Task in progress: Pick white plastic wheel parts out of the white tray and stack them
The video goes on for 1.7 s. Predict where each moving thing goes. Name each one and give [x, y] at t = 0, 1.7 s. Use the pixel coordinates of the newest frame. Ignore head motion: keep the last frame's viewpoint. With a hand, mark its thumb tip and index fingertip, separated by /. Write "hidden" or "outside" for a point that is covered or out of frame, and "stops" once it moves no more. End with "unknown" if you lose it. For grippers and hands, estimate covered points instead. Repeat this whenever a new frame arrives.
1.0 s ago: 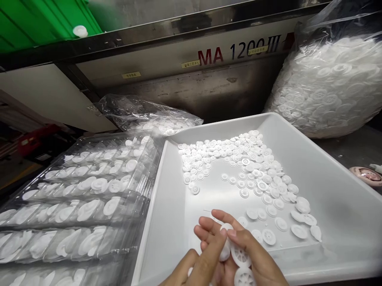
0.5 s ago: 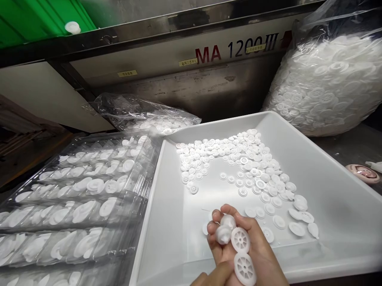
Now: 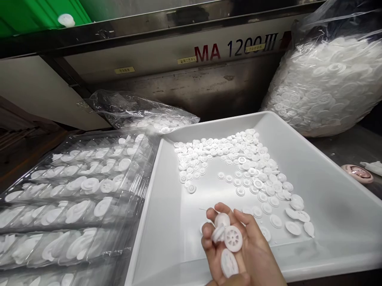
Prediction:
handful of white plastic wheels: [227, 241] [230, 250]
left hand: [208, 237]/[228, 244] [196, 242]/[215, 260]

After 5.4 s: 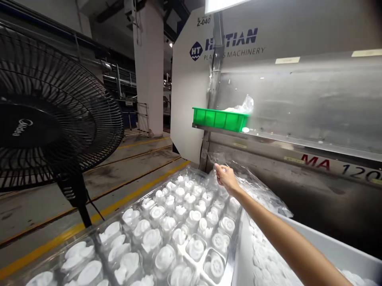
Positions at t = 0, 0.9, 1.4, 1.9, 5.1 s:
right hand: [213, 166]/[212, 168] [235, 242]/[227, 230] outside outside outside

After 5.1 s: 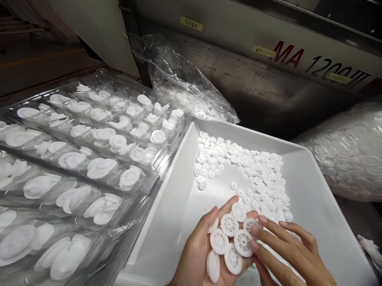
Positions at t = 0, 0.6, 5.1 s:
right hand: [260, 249]/[249, 244] [266, 255]/[254, 248] [313, 240]/[270, 207]

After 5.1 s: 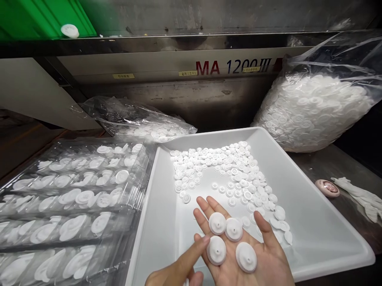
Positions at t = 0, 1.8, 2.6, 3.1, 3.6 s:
small bunch of white plastic wheels: [229, 240] hidden [68, 149] hidden hidden

